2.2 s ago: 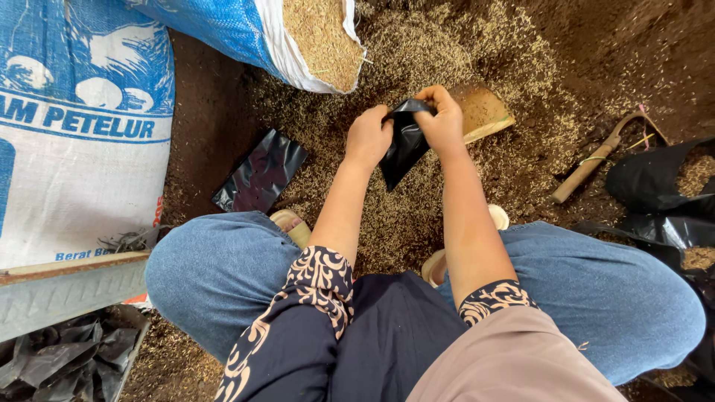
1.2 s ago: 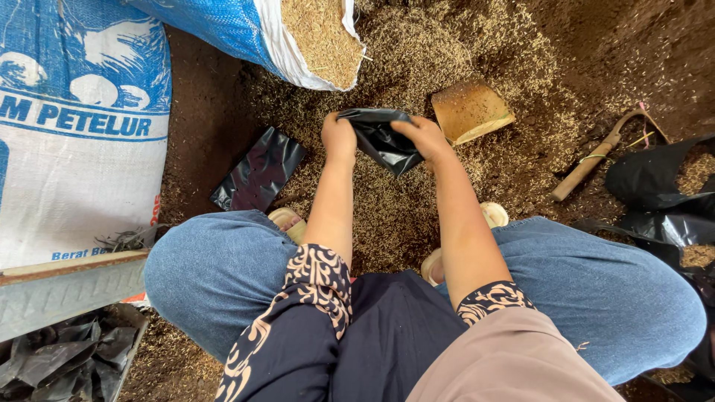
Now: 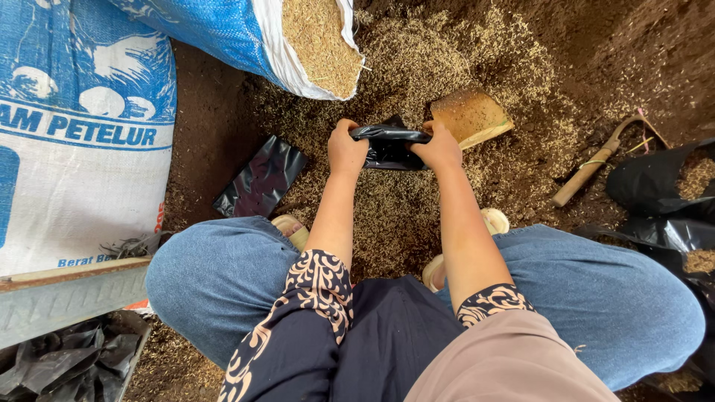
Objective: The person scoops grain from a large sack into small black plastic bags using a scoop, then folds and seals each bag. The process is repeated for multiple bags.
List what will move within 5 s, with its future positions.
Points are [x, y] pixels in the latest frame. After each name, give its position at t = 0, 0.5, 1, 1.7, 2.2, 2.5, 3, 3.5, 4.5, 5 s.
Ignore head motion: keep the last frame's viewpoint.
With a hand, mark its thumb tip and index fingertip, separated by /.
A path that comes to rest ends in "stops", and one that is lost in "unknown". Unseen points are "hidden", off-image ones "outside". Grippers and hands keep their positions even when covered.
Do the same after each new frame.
black plastic bag: [392, 145] [397, 141] [414, 133] [411, 132] [421, 115] [427, 98] [387, 123] [400, 130] [407, 117] [406, 140]
left hand: [367, 134]/[353, 124] [354, 146]/[354, 126] [398, 130]/[396, 117] [376, 126]/[373, 120] [386, 151]/[395, 138] [365, 111]/[369, 108] [358, 110]/[354, 110] [367, 118]/[365, 115] [377, 125]/[374, 134] [394, 135]/[388, 108]
right hand: [415, 147]/[427, 129] [437, 136]/[440, 119] [401, 109]/[391, 117] [437, 98]/[425, 103] [450, 92]/[429, 89] [400, 120]/[405, 104] [366, 177]/[375, 143] [441, 105]/[419, 107] [442, 97]/[427, 97] [416, 104]/[387, 112]

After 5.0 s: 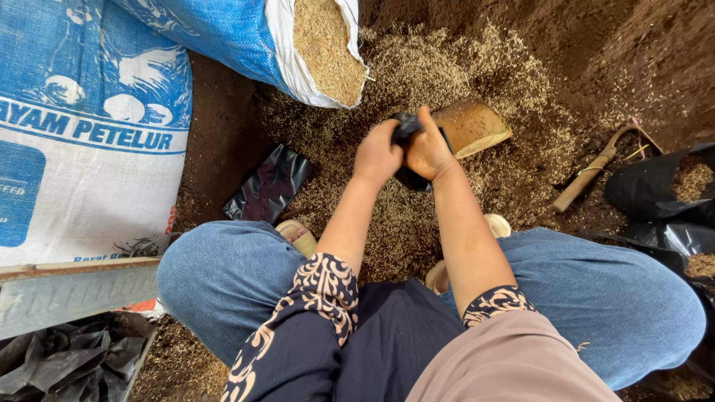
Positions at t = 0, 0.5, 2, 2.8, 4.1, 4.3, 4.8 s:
black plastic bag: [411, 150] [391, 141] [396, 103] stops
curved yellowish scoop: [474, 128] [474, 128] [475, 128] [373, 232] [419, 213] [432, 173] [465, 126]
left hand: [400, 144]/[395, 118] [356, 129]/[344, 119] [381, 144]/[376, 154] [374, 225]/[372, 220] [396, 124]/[392, 132] [389, 134]/[385, 141] [351, 151]/[342, 148]
right hand: [422, 114]/[393, 122] [454, 126]/[449, 118] [487, 133]/[479, 132] [380, 255]/[378, 210] [429, 235]/[410, 193] [440, 201]/[422, 157] [468, 161]/[442, 117]

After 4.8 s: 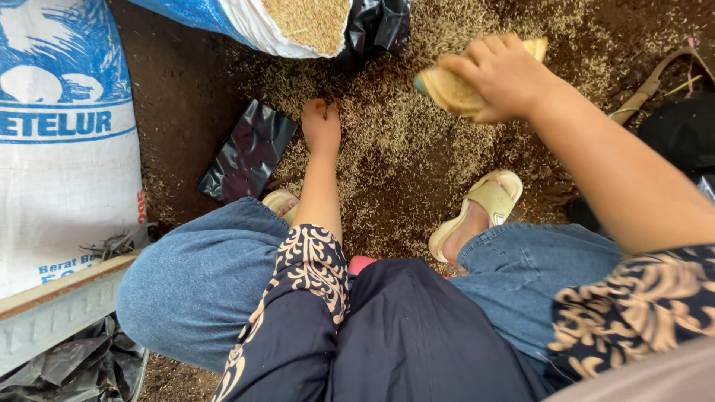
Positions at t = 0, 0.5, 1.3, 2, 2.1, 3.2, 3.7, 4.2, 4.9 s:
black plastic bag: [375, 29] [375, 29] [375, 29] [375, 29] [375, 29] [387, 68] [368, 77] [368, 71] [373, 64]
curved yellowish scoop: [469, 83] [457, 108] [481, 104] [484, 96] [486, 98] [479, 89] [467, 98] [499, 74] [435, 68]
left hand: [334, 106]/[322, 101] [352, 104]/[322, 98] [375, 74]/[343, 78] [456, 69]/[441, 58] [434, 68]/[421, 60] [356, 78]/[325, 65] [341, 84]/[328, 74] [342, 81]/[329, 73] [378, 96]/[377, 85]
right hand: [472, 118]/[441, 62] [464, 126]/[437, 115] [490, 91]/[514, 89] [494, 76]/[521, 74] [499, 80]/[518, 81] [414, 59]/[429, 30] [458, 99]/[483, 95] [504, 71]/[509, 79] [422, 64]/[475, 62]

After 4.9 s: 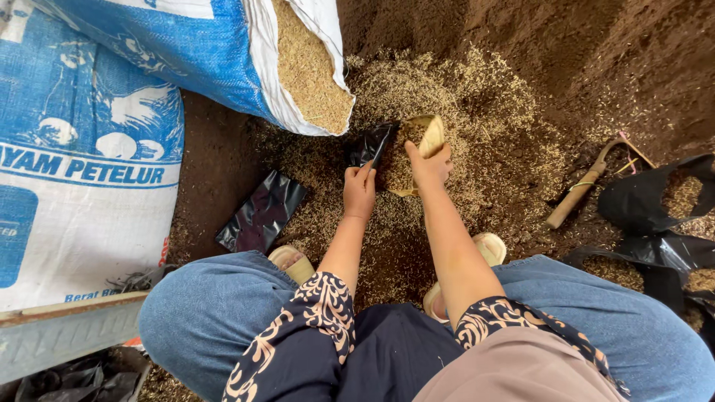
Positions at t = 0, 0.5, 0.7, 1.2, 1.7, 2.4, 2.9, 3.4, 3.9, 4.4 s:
black plastic bag: [369, 148] [356, 166] [362, 171] [362, 171] [362, 171] [350, 164] [354, 165] [360, 169] [362, 174] [392, 171]
curved yellowish scoop: [417, 151] [388, 127] [465, 142] [462, 185] [456, 183] [397, 159] [360, 143] [450, 137] [461, 155] [461, 155]
left hand: [373, 171]/[372, 163] [336, 178]/[333, 172] [327, 192]/[313, 193] [389, 206]/[355, 210] [445, 185]/[427, 166] [337, 158]/[330, 156] [339, 165]/[340, 164] [337, 164]/[331, 170] [335, 165]/[325, 164] [359, 173]/[359, 170]
right hand: [406, 148]/[448, 147] [379, 140]/[417, 104] [474, 147]/[505, 116] [467, 191]/[490, 169] [460, 190]/[466, 188] [409, 149]/[406, 157] [347, 158]/[388, 131] [457, 134]/[493, 141] [378, 158]/[390, 162] [422, 165]/[423, 164]

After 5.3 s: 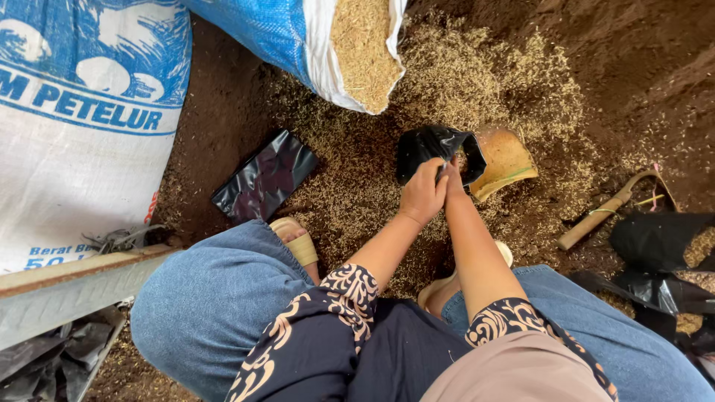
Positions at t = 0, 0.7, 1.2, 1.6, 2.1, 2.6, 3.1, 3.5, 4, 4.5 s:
black plastic bag: [438, 154] [448, 168] [442, 172] [435, 156] [421, 169] [430, 154] [425, 152] [435, 155] [433, 161] [421, 157]
left hand: [442, 179]/[437, 169] [408, 142]/[409, 139] [410, 155]/[409, 153] [394, 162]/[389, 159] [379, 160]/[375, 139] [427, 161]/[407, 145] [418, 168]/[419, 165] [422, 155]/[409, 142] [411, 134]/[406, 136] [383, 160]/[375, 166]
right hand: [429, 173]/[428, 157] [459, 158]/[446, 154] [461, 138]/[459, 143] [445, 167]/[441, 166] [418, 179]/[407, 173] [413, 164]/[416, 160] [412, 149]/[406, 151] [426, 148]/[421, 149] [468, 151]/[470, 150] [459, 140]/[462, 136]

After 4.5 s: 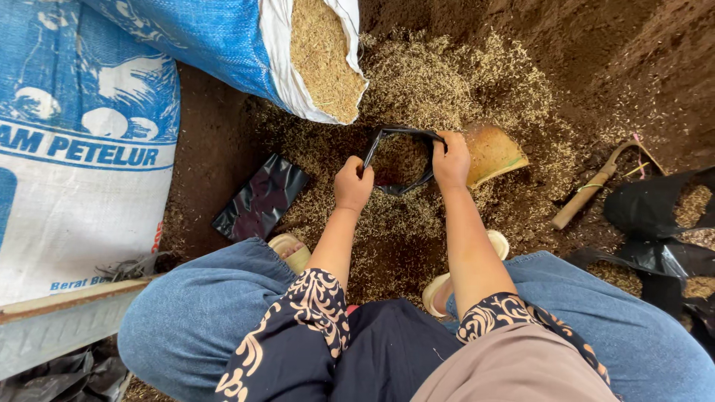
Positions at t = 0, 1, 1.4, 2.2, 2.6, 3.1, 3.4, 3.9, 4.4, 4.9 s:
black plastic bag: [402, 160] [411, 176] [410, 180] [402, 184] [390, 160] [379, 160] [382, 157] [407, 152] stops
curved yellowish scoop: [494, 154] [494, 154] [494, 154] [494, 154] [494, 154] [494, 154] [494, 154] [496, 146] [534, 144] [481, 150]
left hand: [367, 168]/[361, 174] [404, 180]/[408, 179] [392, 174]/[394, 171] [401, 211]/[398, 225] [368, 162]/[370, 171] [355, 163]/[352, 173] [353, 158]/[352, 168] [343, 134]/[340, 144] [392, 125]/[390, 127] [383, 120]/[382, 121]
right hand: [436, 139]/[439, 135] [396, 192]/[399, 177] [394, 189]/[397, 180] [418, 161]/[411, 152] [393, 156]/[409, 132] [392, 133]/[405, 134] [408, 143]/[412, 136] [500, 135]/[499, 141] [544, 160]/[571, 152] [487, 160]/[506, 144]

